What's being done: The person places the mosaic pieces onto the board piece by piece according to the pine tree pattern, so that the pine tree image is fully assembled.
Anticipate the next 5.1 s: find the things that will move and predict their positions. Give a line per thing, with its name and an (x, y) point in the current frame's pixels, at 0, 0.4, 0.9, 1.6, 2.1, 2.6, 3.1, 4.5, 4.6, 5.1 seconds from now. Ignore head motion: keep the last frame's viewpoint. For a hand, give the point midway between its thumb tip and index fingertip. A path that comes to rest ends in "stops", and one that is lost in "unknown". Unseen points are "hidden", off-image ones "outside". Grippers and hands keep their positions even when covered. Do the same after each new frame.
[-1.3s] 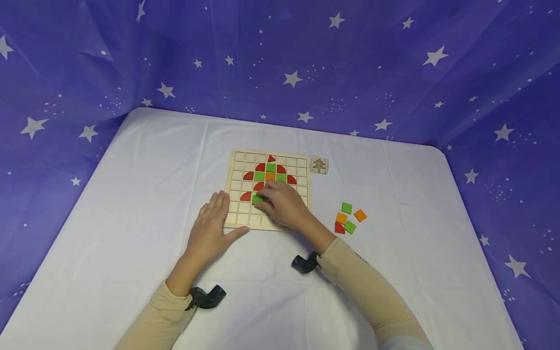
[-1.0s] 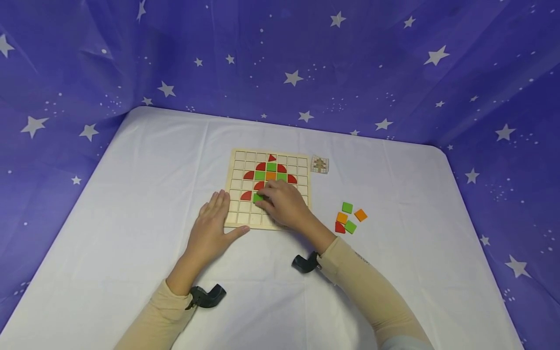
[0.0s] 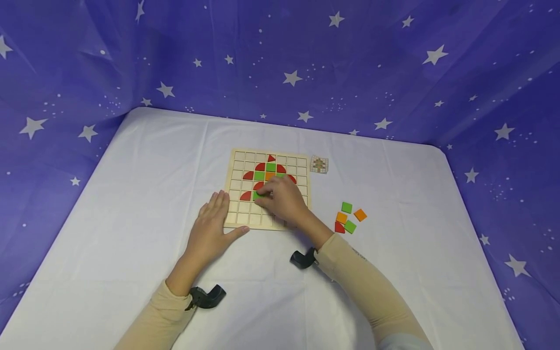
orange square tile: (361, 215) (361, 215) (361, 215) (361, 215) (361, 215) (361, 215) (361, 215) (361, 215) (361, 213) (327, 203)
right hand: (254, 199) (255, 198) (255, 198) (260, 196) (302, 203) (348, 213) (364, 213) (360, 218) (360, 216) (325, 206)

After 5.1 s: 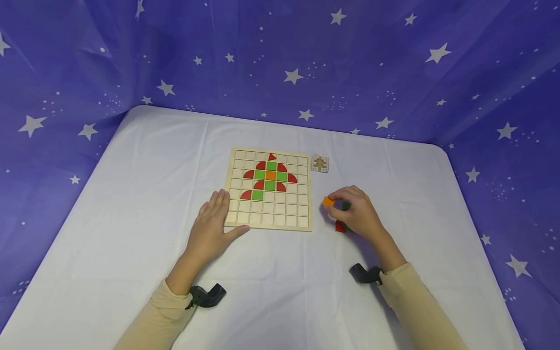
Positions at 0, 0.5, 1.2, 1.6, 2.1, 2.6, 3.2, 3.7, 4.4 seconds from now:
orange square tile: (328, 202) (284, 200) (269, 199) stops
right hand: (326, 206) (281, 203) (265, 202) (265, 200) (266, 198) (266, 199) (300, 201) (348, 213) (353, 210)

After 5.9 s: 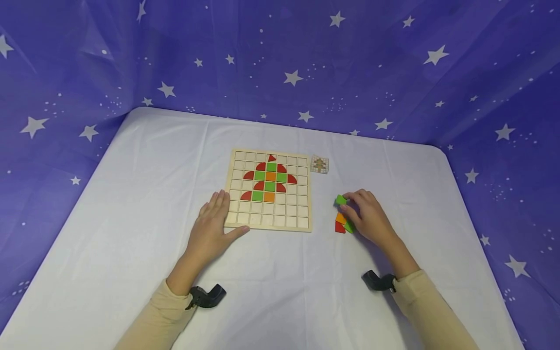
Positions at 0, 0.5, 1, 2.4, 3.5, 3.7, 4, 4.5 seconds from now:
green square tile: (340, 201) (309, 194) (282, 201) stops
right hand: (342, 204) (309, 196) (282, 202) (278, 201) (330, 226) (333, 228) (336, 230) (332, 228)

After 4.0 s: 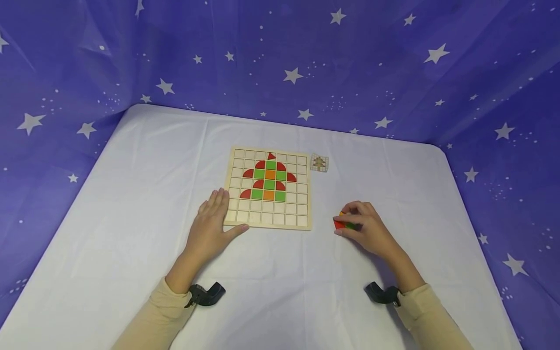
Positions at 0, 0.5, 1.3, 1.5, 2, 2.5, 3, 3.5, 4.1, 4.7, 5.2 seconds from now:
red quarter-circle tile: (339, 225) (336, 222) (333, 222) (333, 222) (315, 208) (297, 199) (292, 198) stops
right hand: (336, 228) (331, 227) (328, 227) (328, 228) (309, 211) (289, 202) (284, 200) (285, 198) (286, 197) (305, 195) (341, 217)

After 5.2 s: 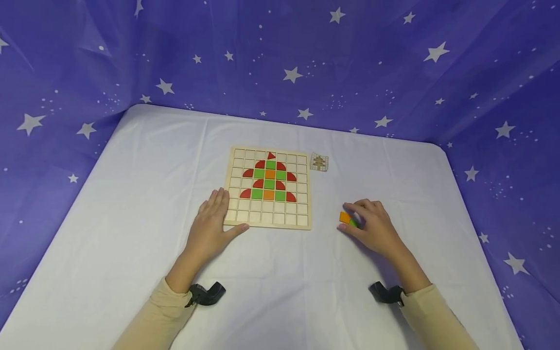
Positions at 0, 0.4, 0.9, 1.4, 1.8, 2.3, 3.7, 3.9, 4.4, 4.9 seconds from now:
green square tile: (353, 223) (353, 223) (353, 225) (351, 221) (347, 216) (311, 207) (268, 205) stops
right hand: (341, 217) (352, 227) (353, 229) (351, 225) (346, 218) (311, 210) (264, 208) stops

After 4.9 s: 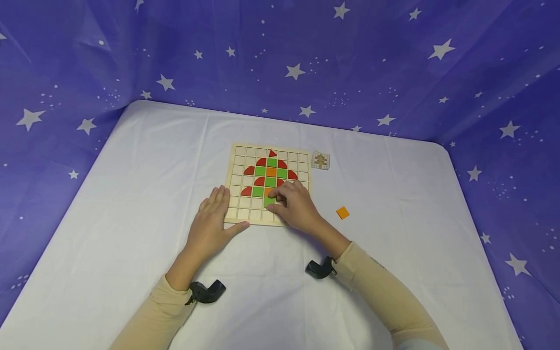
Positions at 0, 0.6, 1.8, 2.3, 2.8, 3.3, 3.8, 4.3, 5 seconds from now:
orange square tile: (343, 213) (343, 213) (343, 213) (325, 209) (279, 216) (267, 218) stops
right hand: (266, 205) (266, 206) (342, 216) (323, 213) (278, 219) (265, 221) stops

